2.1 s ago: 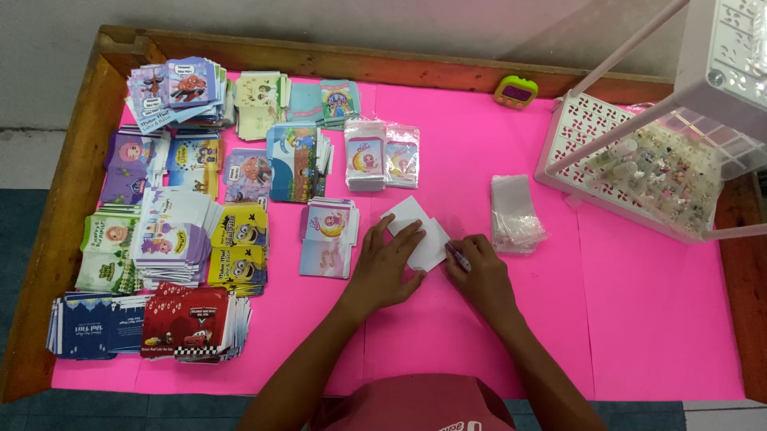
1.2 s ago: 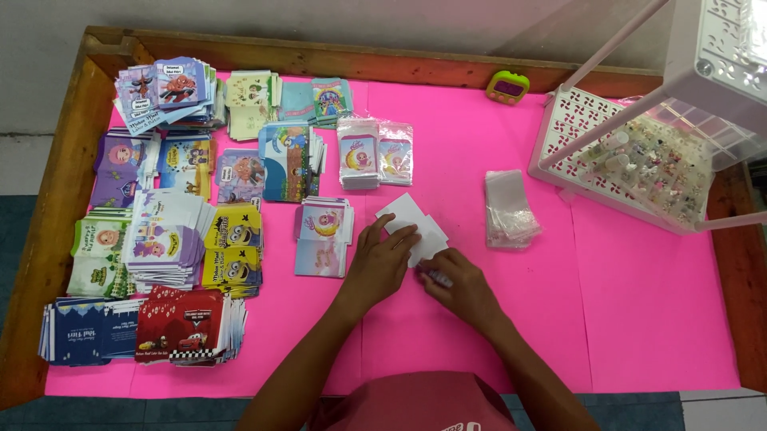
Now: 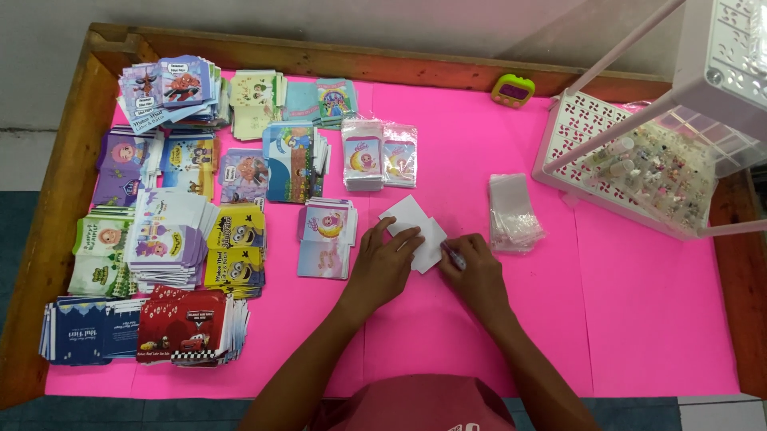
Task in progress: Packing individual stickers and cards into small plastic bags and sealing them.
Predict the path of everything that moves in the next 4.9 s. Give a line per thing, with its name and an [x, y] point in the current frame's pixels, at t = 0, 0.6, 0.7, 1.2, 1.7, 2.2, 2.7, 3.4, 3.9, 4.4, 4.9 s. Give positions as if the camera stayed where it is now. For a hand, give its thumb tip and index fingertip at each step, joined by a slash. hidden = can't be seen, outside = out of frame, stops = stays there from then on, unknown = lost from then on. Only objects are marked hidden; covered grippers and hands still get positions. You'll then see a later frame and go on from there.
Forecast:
small purple glue stick: [455, 257] [454, 260] [440, 274] [440, 230] [441, 225] [440, 272] [446, 268] [447, 237] [450, 243] [445, 272] [445, 269]
left hand: [408, 254]/[420, 241] [410, 255]/[422, 240] [409, 255]/[422, 240] [410, 255]/[421, 238] [408, 254]/[421, 238] [409, 254]/[420, 240] [409, 254]/[421, 239] [411, 253]/[418, 231] [410, 253]/[407, 225] stops
right hand: [444, 254]/[447, 246] [444, 256]/[447, 249] [425, 272]/[428, 263] [429, 226]/[432, 219] [428, 223]/[432, 215] [432, 269]/[434, 262] [436, 264]/[438, 257] [434, 234]/[440, 226] [435, 238]/[441, 230] [430, 268]/[433, 260] [428, 266]/[432, 258]

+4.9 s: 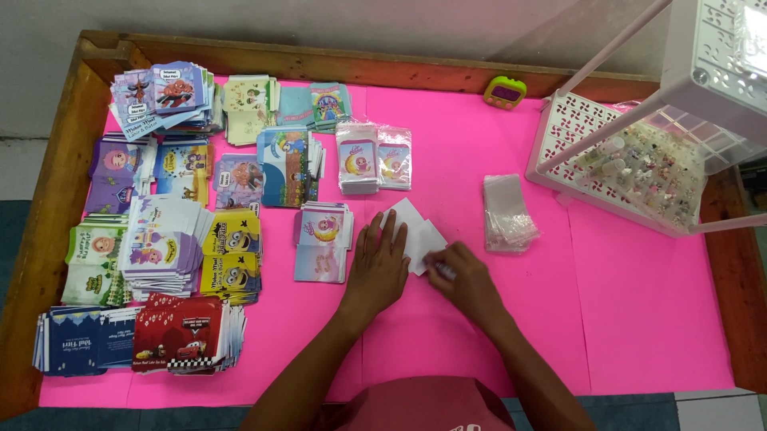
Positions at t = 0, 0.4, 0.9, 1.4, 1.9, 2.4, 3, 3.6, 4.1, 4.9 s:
small purple glue stick: [442, 271] [435, 234] [440, 238] [431, 282] [447, 270] [439, 234] [450, 256] [446, 268] [444, 238] [452, 256]
left hand: [407, 257]/[404, 226] [406, 256]/[403, 226] [407, 256]/[402, 227] [406, 256]/[403, 228] [405, 264]/[418, 243] [421, 267]/[417, 243] [408, 261]/[414, 243] [409, 259]/[402, 231] [409, 262]/[418, 241] [409, 261]/[418, 244]
right hand: [426, 268]/[429, 260] [427, 231]/[430, 224] [430, 238]/[436, 230] [418, 283]/[418, 274] [430, 266]/[436, 257] [426, 233]/[432, 225] [439, 256]/[444, 248] [435, 266]/[439, 258] [429, 236]/[438, 230] [440, 255]/[444, 247]

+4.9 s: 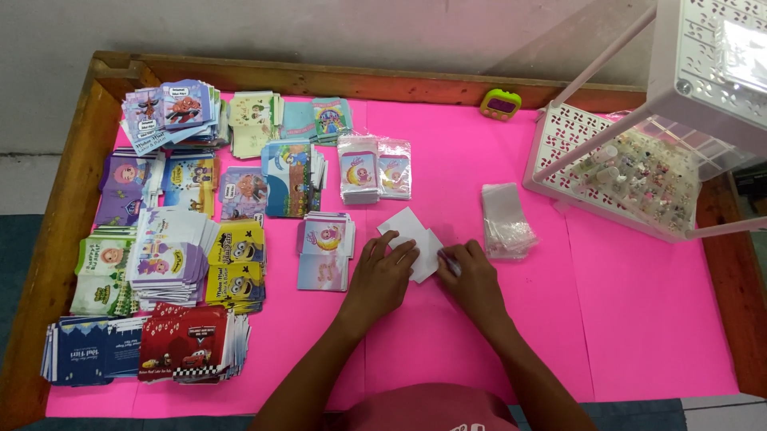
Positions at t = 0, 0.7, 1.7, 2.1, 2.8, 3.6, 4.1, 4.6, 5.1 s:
small purple glue stick: [451, 263] [430, 288] [445, 273] [448, 271] [437, 250] [448, 237] [459, 228] [457, 201] [454, 181]
left hand: [408, 269]/[417, 252] [409, 266]/[416, 256] [409, 268]/[416, 259] [408, 267]/[417, 258] [410, 266]/[418, 257] [411, 267]/[419, 253] [409, 266]/[419, 250] [409, 268]/[421, 254] [422, 285]/[421, 254]
right hand: [439, 262]/[443, 255] [417, 287]/[421, 280] [437, 274]/[441, 265] [441, 271]/[446, 265] [431, 249]/[433, 241] [442, 233]/[452, 216] [452, 229]/[463, 214] [444, 202]/[458, 187] [444, 201]/[482, 167]

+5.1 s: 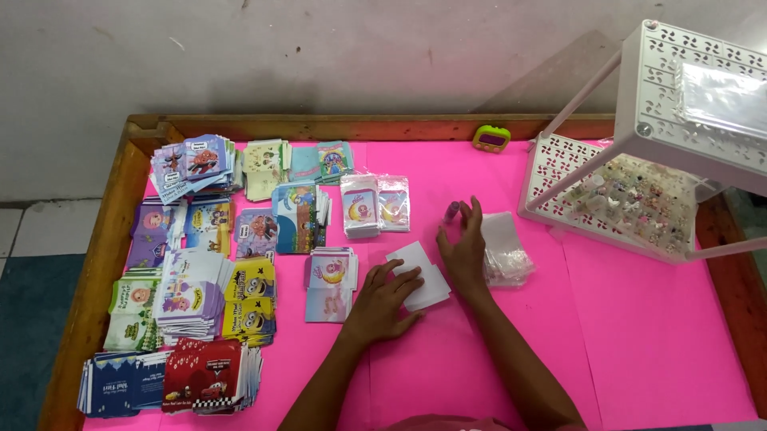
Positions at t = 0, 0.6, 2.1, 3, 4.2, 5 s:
left hand: [422, 312]/[421, 283] [410, 306]/[417, 283] [403, 306]/[416, 278] [405, 302]/[415, 279] [404, 304]/[414, 277] [408, 289]/[410, 280]
right hand: [441, 231]/[474, 198] [436, 298]/[439, 294] [414, 307]/[424, 319] [423, 306]/[428, 317] [430, 302]/[438, 312] [435, 278]/[441, 258]

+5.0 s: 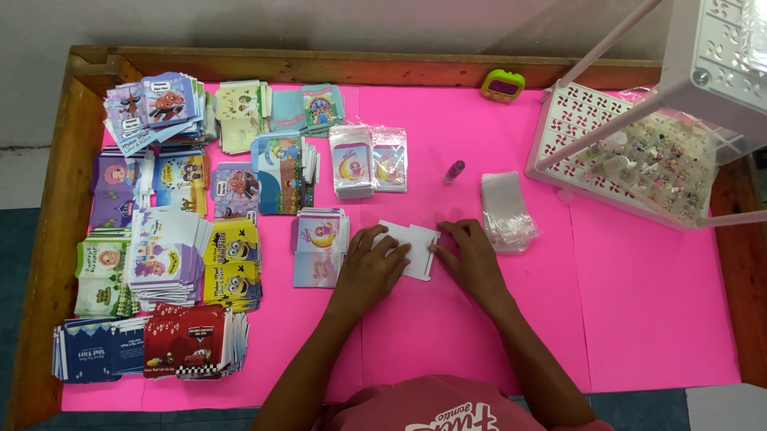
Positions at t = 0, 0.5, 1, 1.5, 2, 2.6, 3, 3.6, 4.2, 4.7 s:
white paper envelope with pastel cartoon print: [404, 249] [405, 251] [404, 252] [403, 252] [403, 252] [404, 251] [404, 252] [410, 262] [402, 281] [406, 292]
left hand: [404, 259]/[407, 249] [418, 250]/[422, 235] [416, 250]/[415, 237] [417, 252]/[416, 239] [416, 251]/[414, 240] [415, 251]/[417, 239] [415, 251]/[419, 236] [417, 256]/[411, 241] [409, 249]/[409, 247] [411, 260]/[409, 258]
right hand: [434, 247]/[441, 226] [434, 249]/[431, 237] [440, 253]/[437, 244] [424, 227]/[436, 243] [423, 235]/[432, 247] [436, 236]/[442, 249] [437, 243]/[444, 257] [430, 247]/[429, 235] [419, 254]/[417, 241] [418, 252]/[418, 254]

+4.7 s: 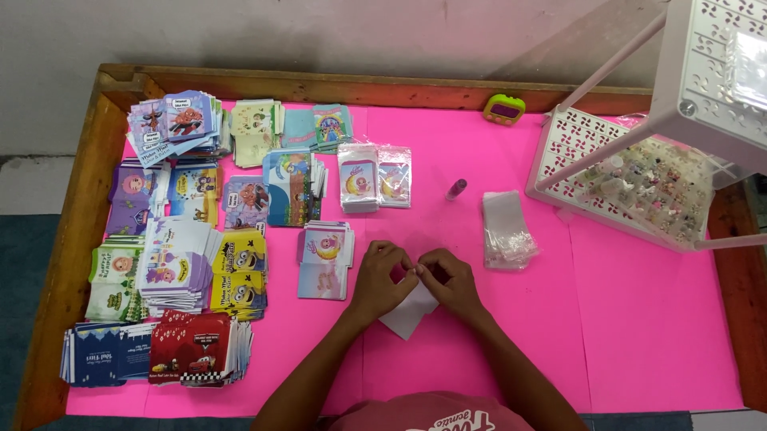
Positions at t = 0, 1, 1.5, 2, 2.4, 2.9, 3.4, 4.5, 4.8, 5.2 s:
white paper envelope with pastel cartoon print: [406, 304] [414, 299] [419, 288] [409, 293] [410, 302] [398, 291] [385, 282] [410, 256] [416, 246] [423, 248]
left hand: [412, 273]/[410, 271] [412, 277]/[410, 275] [404, 277]/[402, 276] [412, 264]/[413, 265] [413, 265]/[416, 265] [396, 254]/[397, 255] [375, 247]/[377, 248] [387, 250]/[385, 235] [401, 259]/[395, 238] [401, 258]/[407, 244]
right hand: [419, 265]/[419, 268] [429, 259]/[426, 265] [440, 251]/[436, 256] [426, 259]/[422, 261] [420, 267]/[419, 269] [428, 266]/[428, 269] [441, 262]/[437, 261] [433, 260]/[423, 256] [428, 263]/[430, 254] [433, 257]/[443, 243]

